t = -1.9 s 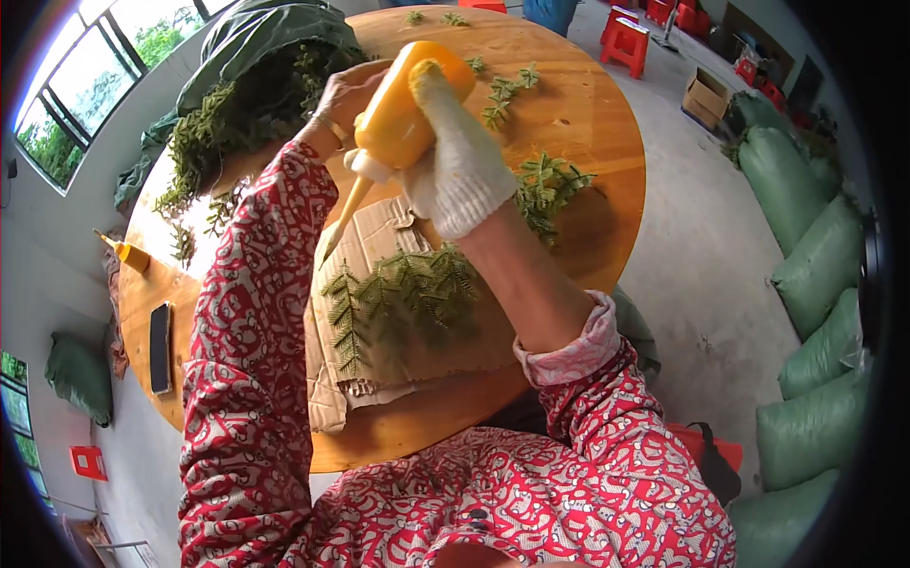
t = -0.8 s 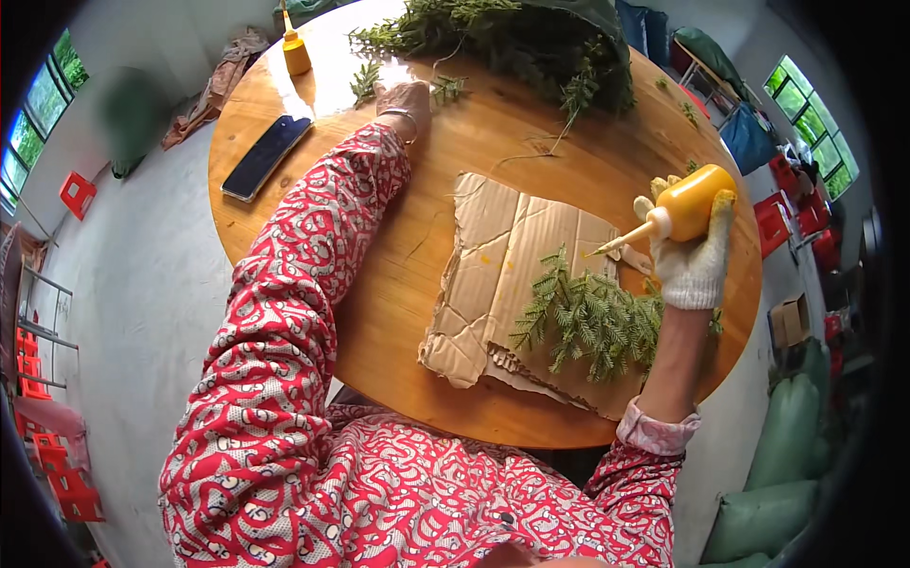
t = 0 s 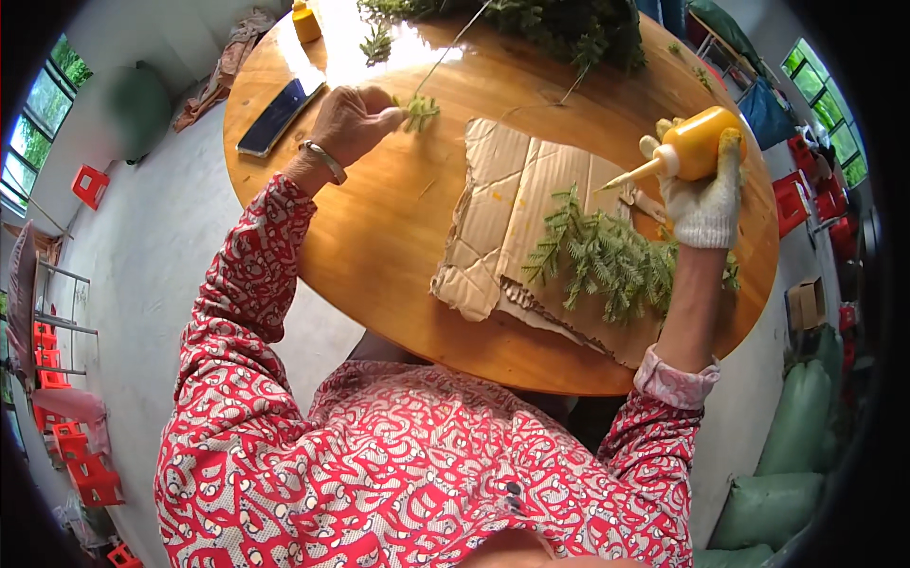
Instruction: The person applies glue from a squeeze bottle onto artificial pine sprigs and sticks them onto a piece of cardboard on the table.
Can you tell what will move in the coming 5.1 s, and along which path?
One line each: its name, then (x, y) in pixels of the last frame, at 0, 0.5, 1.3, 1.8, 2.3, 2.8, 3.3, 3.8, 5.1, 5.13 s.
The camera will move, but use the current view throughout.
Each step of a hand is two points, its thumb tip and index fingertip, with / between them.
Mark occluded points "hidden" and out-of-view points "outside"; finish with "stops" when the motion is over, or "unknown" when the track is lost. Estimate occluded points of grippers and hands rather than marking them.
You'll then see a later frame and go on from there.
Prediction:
yellow glue squeeze bottle: (697, 145) (701, 164) (679, 163) (684, 168) (678, 175) (672, 178) (664, 193) (674, 193) (695, 186) (696, 186)
small artificial pine sprig: (418, 111) (380, 169) (519, 209) (546, 203) (542, 211) (543, 212) (551, 215) stops
left hand: (397, 116)/(391, 124) (348, 178)/(344, 184) (486, 243)/(499, 221) (516, 224)/(539, 193) (525, 229)/(556, 197) (516, 246)/(542, 206) (522, 249)/(548, 206) stops
right hand: (729, 140)/(693, 125) (742, 158)/(700, 141) (708, 154)/(677, 138) (707, 167)/(682, 143) (698, 174)/(685, 152) (689, 177)/(681, 153) (677, 185)/(674, 151) (685, 184)/(685, 153) (705, 184)/(715, 172) (705, 184)/(716, 173)

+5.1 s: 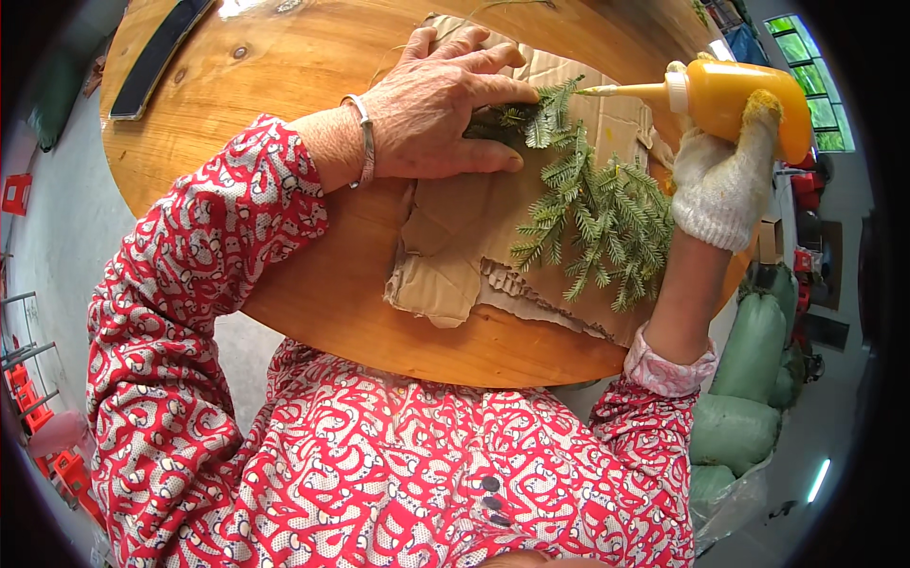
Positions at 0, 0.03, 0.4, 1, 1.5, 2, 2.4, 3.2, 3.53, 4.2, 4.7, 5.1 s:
yellow glue squeeze bottle: (738, 104) (738, 104) (739, 104) (731, 102) (733, 107) (741, 103) (781, 132) (770, 117) (731, 84) (733, 88) (749, 106) (733, 100)
small artificial pine sprig: (532, 116) (532, 116) (534, 116) (536, 117) (539, 122) (541, 117) (552, 110) (531, 99) stops
left hand: (501, 160)/(528, 101) (501, 160)/(528, 101) (502, 159)/(529, 101) (497, 157)/(531, 94) (499, 163)/(533, 93) (505, 158)/(544, 90) (529, 141)/(579, 84) unknown
right hand: (760, 105)/(758, 94) (759, 105)/(758, 96) (758, 104)/(758, 96) (768, 114)/(749, 74) (757, 106)/(748, 89) (769, 109)/(752, 91) (811, 143)/(779, 110) (803, 128)/(757, 91) (768, 90)/(715, 58) (767, 92)/(723, 68) (784, 107)/(738, 80) (768, 105)/(717, 79)

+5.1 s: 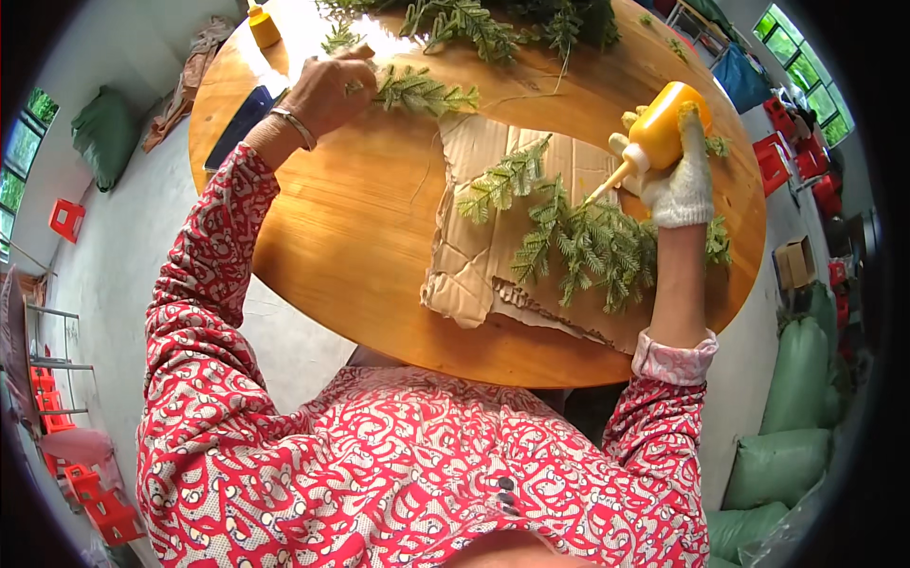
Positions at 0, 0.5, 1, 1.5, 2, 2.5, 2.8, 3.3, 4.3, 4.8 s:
small artificial pine sprig: (503, 179) (503, 179) (503, 179) (503, 179) (517, 179) (541, 193) stops
slender artificial pine sprig: (402, 89) (412, 84) (424, 110) (369, 172) (369, 172) (369, 172) (369, 172) (375, 154) (363, 77) (365, 128)
branched artificial pine sprig: (452, 99) (467, 113) (436, 131) (406, 150) (406, 150) (406, 150) (406, 150) (395, 105) (383, 102) (402, 135)
left hand: (372, 94)/(375, 95) (439, 116)/(447, 103) (402, 125)/(412, 117) (346, 182)/(362, 177) (507, 214)/(518, 159) (466, 182)/(472, 141) (425, 146)/(423, 125) (394, 92)/(408, 85) (333, 50)/(340, 26) (334, 110)/(347, 91)
right hand: (690, 118)/(653, 114) (690, 112)/(658, 100) (692, 115)/(665, 103) (692, 120)/(664, 109) (693, 111)/(663, 101) (695, 111)/(667, 102) (695, 119)/(667, 110) stops

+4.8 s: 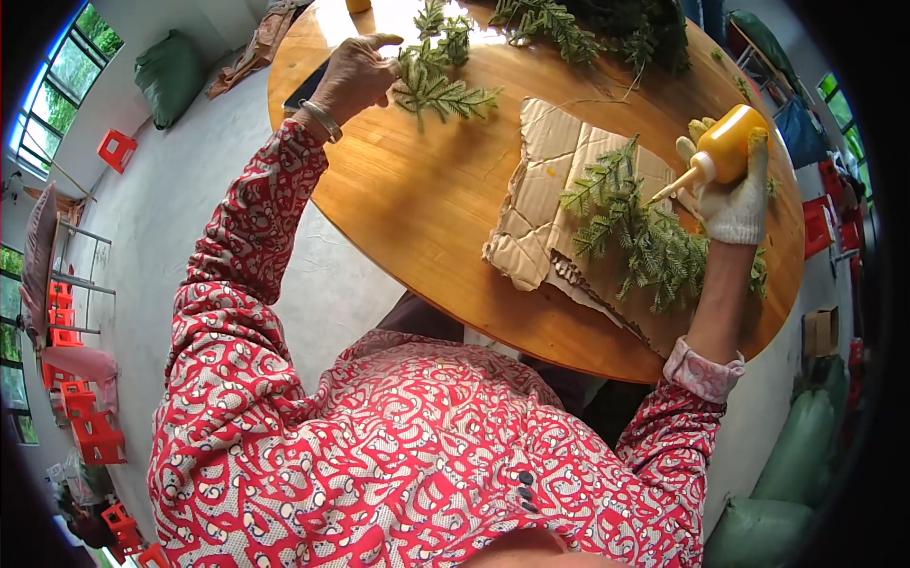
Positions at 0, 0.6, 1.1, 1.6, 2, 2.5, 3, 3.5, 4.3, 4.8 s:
slender artificial pine sprig: (421, 88) (405, 142) (411, 115) (408, 104) (424, 99) (439, 97) (404, 159) (409, 166) (413, 156) (419, 163)
branched artificial pine sprig: (462, 99) (471, 147) (468, 182) (442, 75) (444, 72) (479, 68) (459, 119) (451, 119) (454, 108) (452, 116)
left hand: (388, 66)/(402, 48) (366, 123)/(356, 131) (443, 168)/(438, 166) (396, 93)/(414, 88) (410, 74)/(439, 59) (429, 80)/(450, 81) (400, 145)/(427, 135) (421, 111)/(412, 110) (426, 111)/(421, 107) (436, 112)/(440, 98)

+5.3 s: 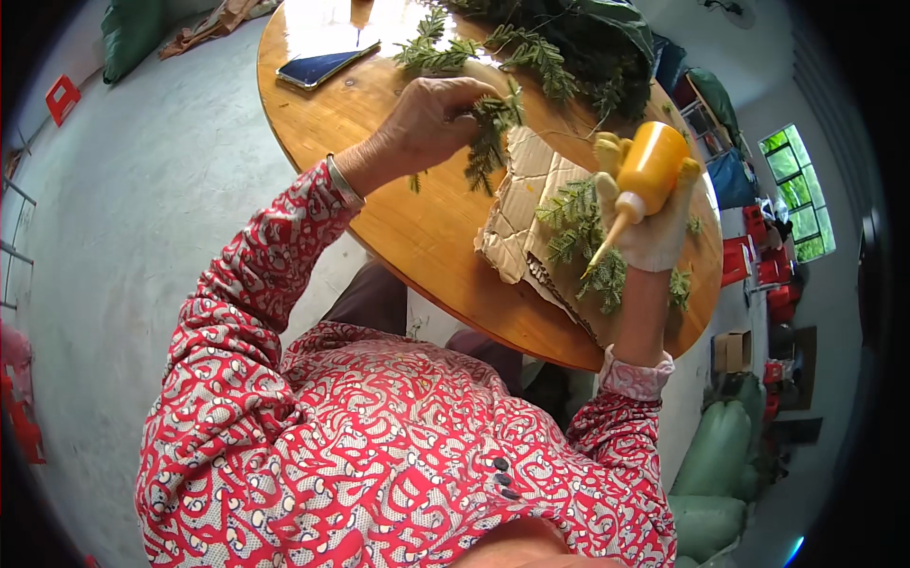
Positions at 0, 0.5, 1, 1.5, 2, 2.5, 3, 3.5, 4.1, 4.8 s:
yellow glue squeeze bottle: (650, 170) (607, 191) (592, 222) (584, 236) (601, 230) (591, 226) (598, 224) (630, 234) (536, 229) (559, 199)
small artificial pine sprig: (567, 207) (567, 207) (567, 207) (567, 207) (567, 207) (567, 207) (567, 207) (567, 207) (487, 186) (518, 204)
slender artificial pine sprig: (418, 176) (516, 224) (456, 240) (454, 259) (416, 128) (352, 147) stops
branched artificial pine sprig: (489, 139) (541, 204) (510, 219) (516, 239) (544, 208) (534, 220) (512, 193) (449, 175) (386, 162) (410, 171)
bunch of artificial pine sprigs: (594, 258) (594, 258) (594, 258) (594, 258) (594, 258) (594, 258) (594, 258) (594, 258) (498, 213) (533, 248)
left hand: (468, 131)/(502, 105) (513, 195)/(548, 184) (498, 211)/(525, 196) (499, 229)/(522, 227) (427, 137)/(432, 127) (534, 238)/(542, 207) (502, 191)/(516, 181) (501, 154)/(506, 125) (482, 215)/(495, 185) (401, 184)/(407, 165)
right hand: (697, 173)/(641, 138) (655, 191)/(596, 163) (635, 222)/(576, 191) (631, 231)/(577, 204) (636, 233)/(599, 209) (625, 222)/(586, 202) (634, 220)/(594, 197) (667, 241)/(622, 200) (567, 236)/(529, 203) (590, 202)/(559, 176)

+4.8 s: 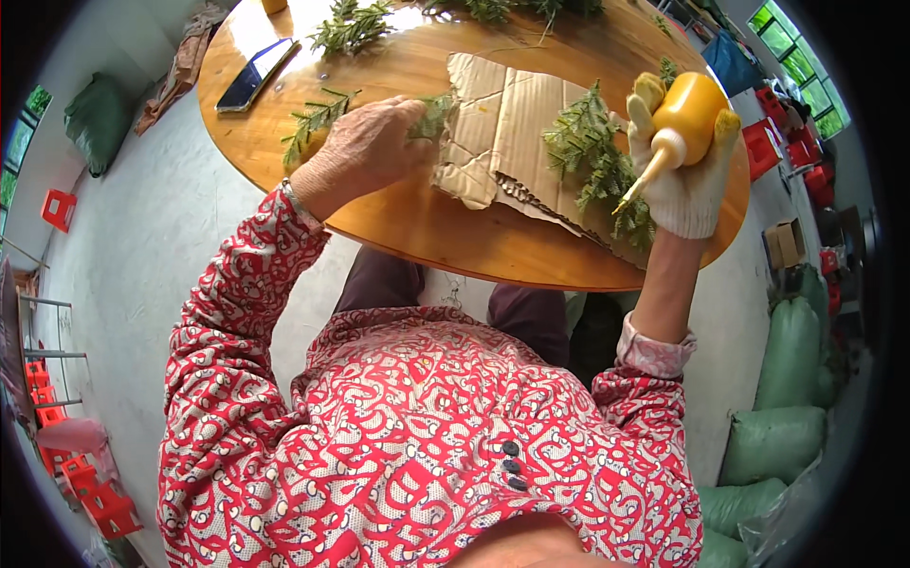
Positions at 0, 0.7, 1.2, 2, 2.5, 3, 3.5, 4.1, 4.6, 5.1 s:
yellow glue squeeze bottle: (687, 119) (703, 82) (711, 74) (698, 73) (683, 76) (683, 73) (704, 76) (715, 74) (727, 77) (734, 82)
branched artificial pine sprig: (434, 116) (485, 61) (562, 115) (546, 131) (543, 133) (548, 131) (555, 127) (564, 121) (576, 119) (579, 118)
left hand: (426, 141)/(427, 110) (473, 79)/(460, 75) (550, 122)/(531, 102) (519, 148)/(553, 101) (515, 151)/(552, 101) (526, 149)/(557, 95) unknown
right hand: (736, 122)/(676, 82) (741, 89)/(690, 47) (760, 71)/(696, 38) (731, 58)/(692, 40) (707, 60)/(678, 41) (710, 58)/(681, 36) (723, 64)/(713, 47) (731, 65)/(724, 51) (744, 69)/(740, 60) (752, 75)/(751, 72)

